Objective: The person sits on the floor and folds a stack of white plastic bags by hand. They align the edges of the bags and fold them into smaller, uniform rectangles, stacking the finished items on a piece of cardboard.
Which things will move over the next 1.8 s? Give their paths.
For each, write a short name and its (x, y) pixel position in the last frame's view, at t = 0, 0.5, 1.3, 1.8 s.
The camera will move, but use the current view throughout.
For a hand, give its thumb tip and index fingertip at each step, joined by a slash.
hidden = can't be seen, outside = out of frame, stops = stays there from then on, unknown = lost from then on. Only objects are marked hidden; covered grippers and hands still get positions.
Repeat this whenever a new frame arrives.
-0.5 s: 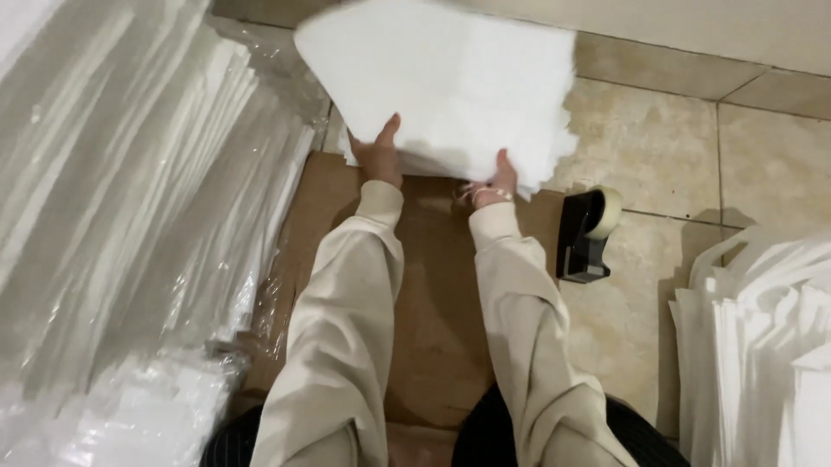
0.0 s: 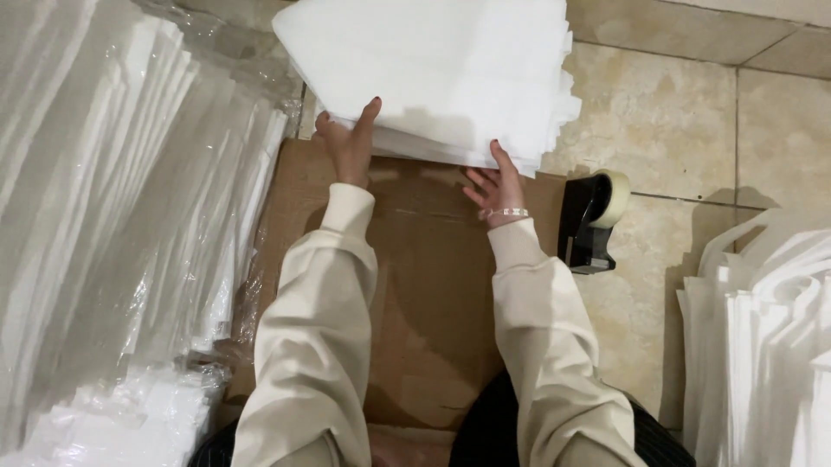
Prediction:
stack of folded white bags: (431, 78) (433, 80) (414, 182) (392, 308)
left hand: (381, 98)/(327, 114) (384, 90)/(366, 130) (368, 202)/(330, 220) (322, 307)/(306, 303)
right hand: (496, 138)/(496, 160) (505, 114)/(496, 142) (472, 243)/(473, 251) (429, 406)/(424, 375)

